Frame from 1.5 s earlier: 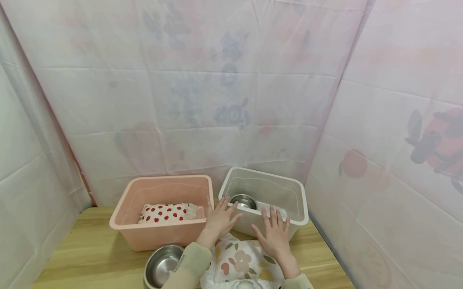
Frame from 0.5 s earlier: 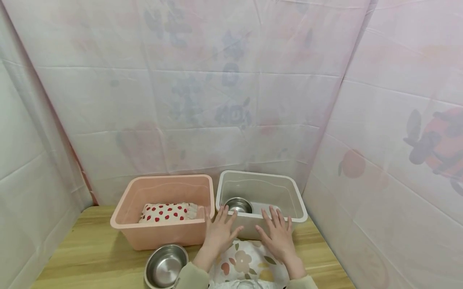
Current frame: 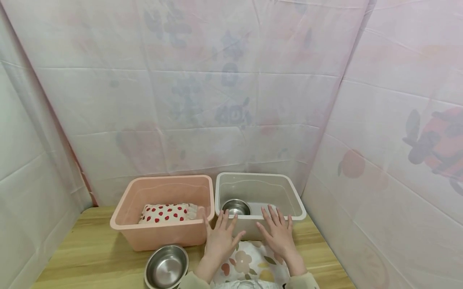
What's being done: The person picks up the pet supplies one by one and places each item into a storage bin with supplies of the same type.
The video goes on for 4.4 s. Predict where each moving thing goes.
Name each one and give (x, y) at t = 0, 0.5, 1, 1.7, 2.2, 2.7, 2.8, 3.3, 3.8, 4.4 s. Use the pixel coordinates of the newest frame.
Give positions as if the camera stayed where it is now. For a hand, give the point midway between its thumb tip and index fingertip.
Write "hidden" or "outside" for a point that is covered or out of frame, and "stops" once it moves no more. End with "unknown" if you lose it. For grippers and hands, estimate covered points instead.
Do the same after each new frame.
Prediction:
left hand: (245, 226) (246, 227) (249, 227) (248, 228) (241, 225) (229, 222) (225, 223) (210, 224) (188, 230) (171, 242)

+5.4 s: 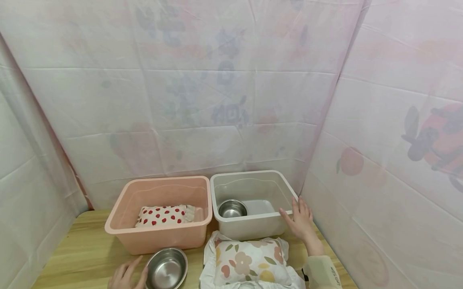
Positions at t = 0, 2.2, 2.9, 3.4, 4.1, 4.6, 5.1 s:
steel pet bowl with cream rim: (166, 270) (166, 270) (167, 269) (168, 269) (169, 267) (172, 265) (174, 264)

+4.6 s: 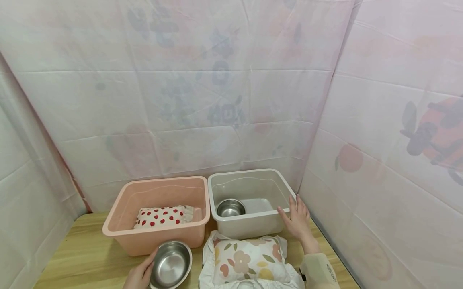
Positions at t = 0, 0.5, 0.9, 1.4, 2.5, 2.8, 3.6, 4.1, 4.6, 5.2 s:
steel pet bowl with cream rim: (171, 265) (173, 264) (176, 263) (178, 261) (183, 259) (185, 258) (191, 255) (193, 251) (196, 246) (201, 241)
left hand: (157, 260) (160, 258) (162, 255) (166, 252) (172, 247) (174, 246) (180, 242) (181, 239) (183, 234) (189, 229)

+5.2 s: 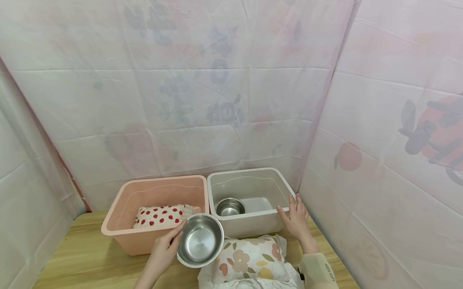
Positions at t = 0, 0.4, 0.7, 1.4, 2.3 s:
steel pet bowl with cream rim: (200, 240) (205, 235) (208, 232) (215, 220) (224, 210)
left hand: (188, 228) (191, 224) (195, 221) (203, 210) (213, 200)

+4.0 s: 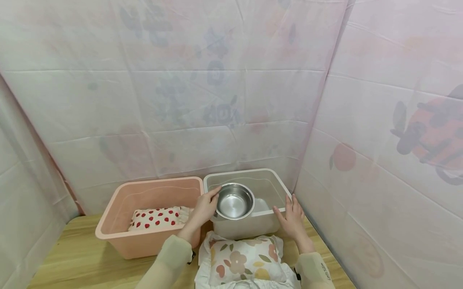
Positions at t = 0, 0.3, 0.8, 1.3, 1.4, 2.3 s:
steel pet bowl with cream rim: (234, 201) (237, 200) (239, 199) (240, 197) (241, 197) (245, 192)
left hand: (224, 192) (226, 191) (229, 189) (231, 187) (232, 187) (235, 181)

